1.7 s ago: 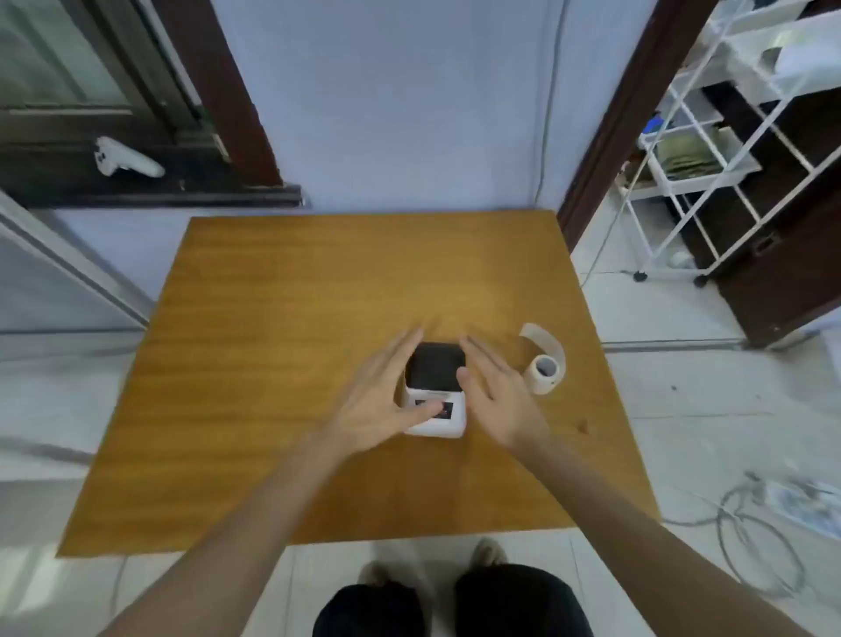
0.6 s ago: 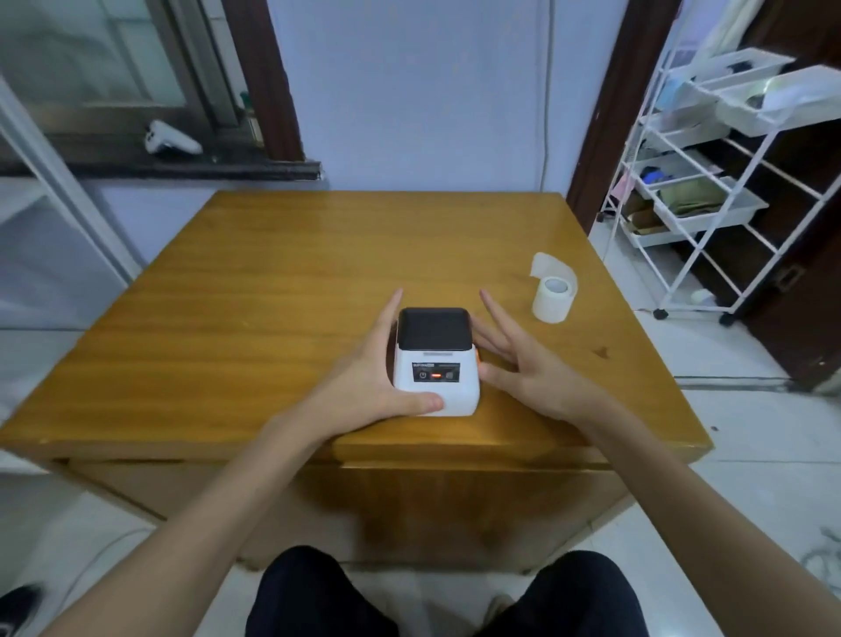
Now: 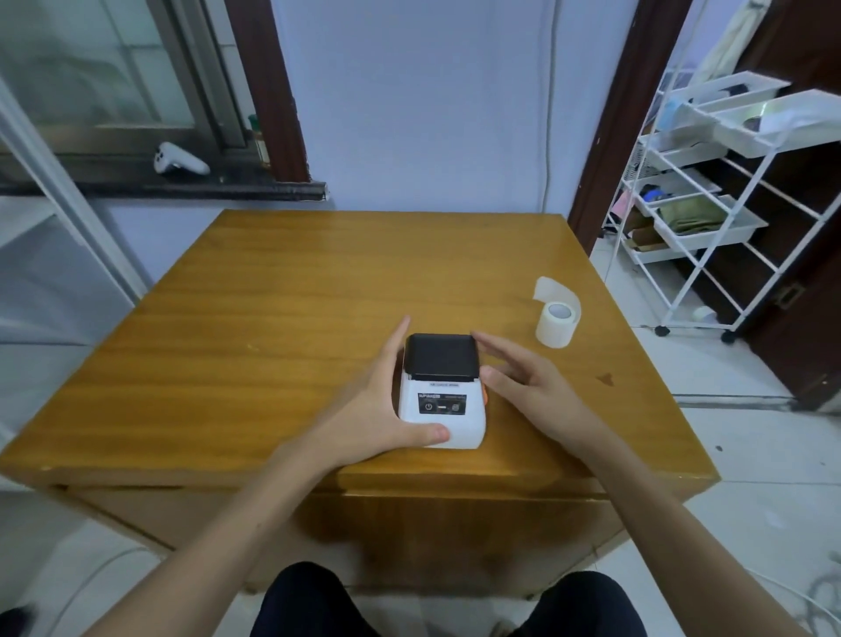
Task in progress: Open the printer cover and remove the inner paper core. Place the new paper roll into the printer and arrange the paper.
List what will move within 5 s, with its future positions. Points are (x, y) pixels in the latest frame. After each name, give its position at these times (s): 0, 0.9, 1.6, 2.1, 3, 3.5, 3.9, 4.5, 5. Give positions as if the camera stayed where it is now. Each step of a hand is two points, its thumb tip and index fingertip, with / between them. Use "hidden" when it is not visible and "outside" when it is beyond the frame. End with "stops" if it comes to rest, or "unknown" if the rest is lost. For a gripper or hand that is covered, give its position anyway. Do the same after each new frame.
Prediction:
thin white paper core: hidden (440, 372) (434, 372) (463, 337) (589, 367) stops
white paper roll with loose end: (556, 323) (556, 323) (556, 323) (556, 323) (554, 325) (551, 324) (552, 325) (547, 343) (541, 327)
left hand: (457, 433)/(409, 310) (451, 435)/(404, 312) (455, 436)/(408, 307) (450, 434)/(409, 310) (453, 437)/(415, 314) (454, 436)/(416, 314) (455, 435)/(417, 314) (454, 434)/(418, 315) (449, 432)/(429, 323)
right hand: (482, 368)/(471, 331) (499, 308)/(495, 333) (436, 373)/(431, 369) (473, 331)/(463, 336) (550, 300)/(580, 332) (538, 315)/(533, 301) (544, 317)/(536, 313) (544, 319)/(535, 329) (542, 311)/(530, 302)

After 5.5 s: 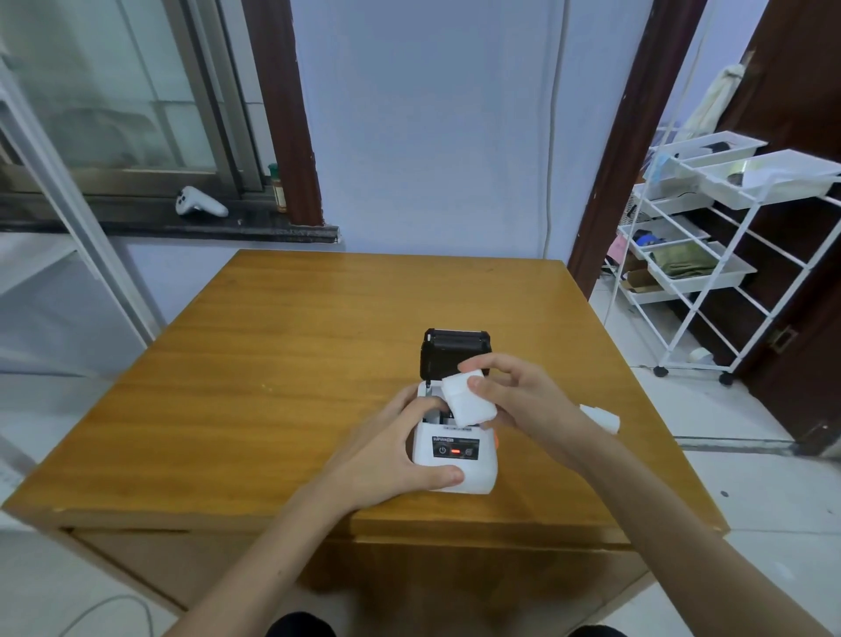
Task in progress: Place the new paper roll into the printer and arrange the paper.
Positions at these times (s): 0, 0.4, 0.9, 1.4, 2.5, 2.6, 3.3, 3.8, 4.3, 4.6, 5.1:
white paper roll with loose end: (469, 398) (469, 400) (470, 397) (463, 410) (453, 398) (453, 403) (451, 408) (454, 409) (451, 408) (455, 411) (460, 405)
left hand: (462, 478)/(455, 406) (462, 477)/(455, 406) (464, 475)/(452, 413) (467, 471)/(453, 400) (465, 470)/(439, 408) (466, 470)/(440, 408) (467, 472)/(444, 405) (468, 474)/(443, 406) (466, 476)/(435, 385) (466, 474)/(459, 390) (465, 474)/(460, 393)
right hand: (470, 380)/(457, 372) (471, 383)/(463, 386) (476, 384)/(465, 388) (468, 406)/(453, 386) (459, 403)/(451, 382) (459, 411)/(451, 392) (460, 412)/(448, 391) (464, 405)/(460, 398) (464, 413)/(456, 412) (473, 412)/(458, 412) (488, 326)/(468, 316)

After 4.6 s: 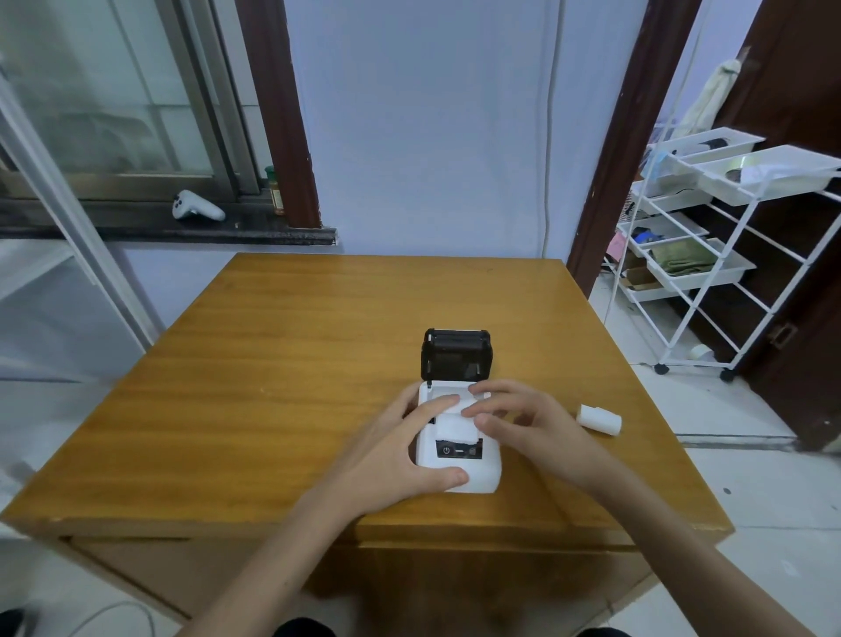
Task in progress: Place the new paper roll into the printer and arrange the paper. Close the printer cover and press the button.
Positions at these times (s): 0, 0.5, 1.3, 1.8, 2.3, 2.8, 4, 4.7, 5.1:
left hand: (467, 477)/(459, 392) (466, 478)/(460, 395) (462, 472)/(466, 411) (468, 485)/(451, 375) (468, 490)/(457, 396) (469, 492)/(453, 391) (470, 480)/(450, 383) (470, 480)/(441, 365) (472, 479)/(438, 362)
right hand: (473, 414)/(458, 415) (487, 328)/(467, 317) (476, 382)/(455, 376) (474, 389)/(457, 375) (473, 402)/(457, 383) (469, 403)/(469, 369) (466, 434)/(474, 368) (479, 409)/(479, 364) (483, 407)/(480, 365)

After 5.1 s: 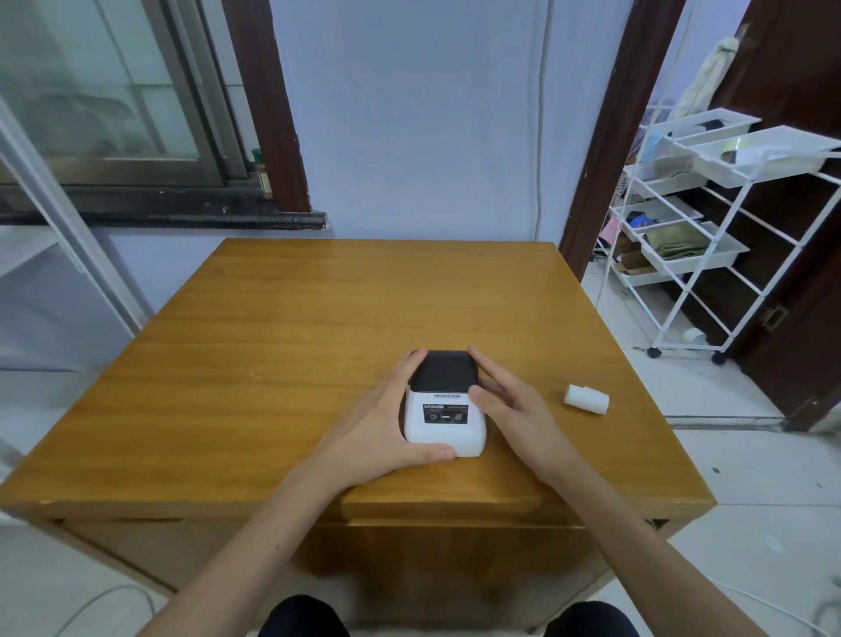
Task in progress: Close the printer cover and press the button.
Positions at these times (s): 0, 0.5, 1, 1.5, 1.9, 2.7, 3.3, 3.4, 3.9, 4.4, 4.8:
left hand: (459, 458)/(427, 343) (459, 457)/(426, 343) (457, 457)/(427, 345) (459, 457)/(428, 344) (460, 459)/(428, 344) (460, 458)/(419, 339) (459, 456)/(406, 329) (459, 456)/(410, 328) (458, 453)/(411, 328) (457, 454)/(413, 333) (455, 455)/(414, 335)
right hand: (472, 387)/(469, 346) (471, 386)/(470, 345) (471, 388)/(469, 346) (471, 386)/(470, 344) (475, 387)/(472, 345) (479, 410)/(474, 350) (478, 328)/(464, 340) (476, 313)/(462, 339) (483, 343)/(483, 362) (444, 372)/(445, 354) (442, 372)/(447, 363)

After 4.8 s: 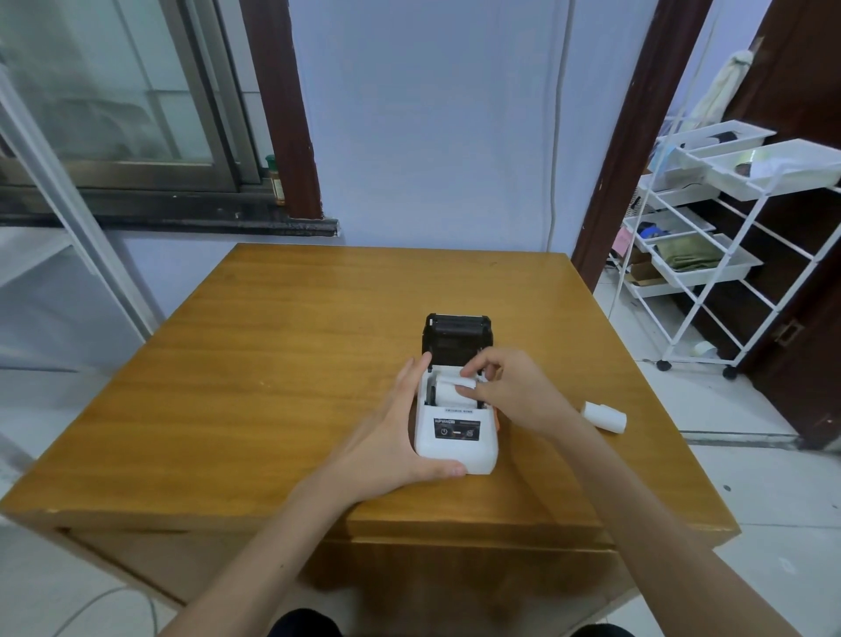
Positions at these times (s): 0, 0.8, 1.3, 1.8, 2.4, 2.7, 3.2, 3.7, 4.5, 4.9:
left hand: (469, 473)/(428, 348) (468, 473)/(445, 374) (468, 472)/(448, 372) (469, 471)/(439, 368) (470, 468)/(443, 367) (469, 468)/(443, 369) (468, 467)/(441, 368) (465, 468)/(469, 390) (464, 466)/(462, 398) (461, 466)/(461, 399)
right hand: (456, 386)/(460, 377) (468, 362)/(465, 371) (468, 353)/(472, 371) (471, 351)/(472, 365) (475, 358)/(474, 371) (471, 359)/(465, 369) (471, 387)/(457, 385) (484, 406)/(455, 396) (479, 311)/(460, 308) (478, 360)/(459, 346)

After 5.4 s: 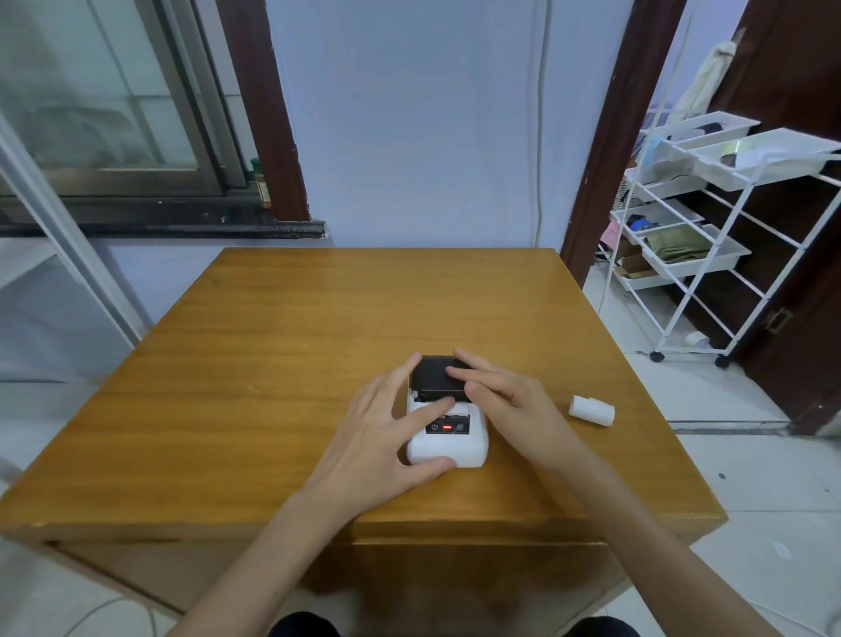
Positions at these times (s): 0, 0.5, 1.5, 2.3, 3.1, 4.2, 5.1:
left hand: (449, 458)/(448, 396) (451, 461)/(443, 394) (454, 459)/(431, 381) (459, 465)/(418, 355) stops
right hand: (466, 382)/(445, 365) (464, 376)/(458, 347) (467, 383)/(458, 358) (452, 423)/(467, 351) (481, 394)/(473, 354) stops

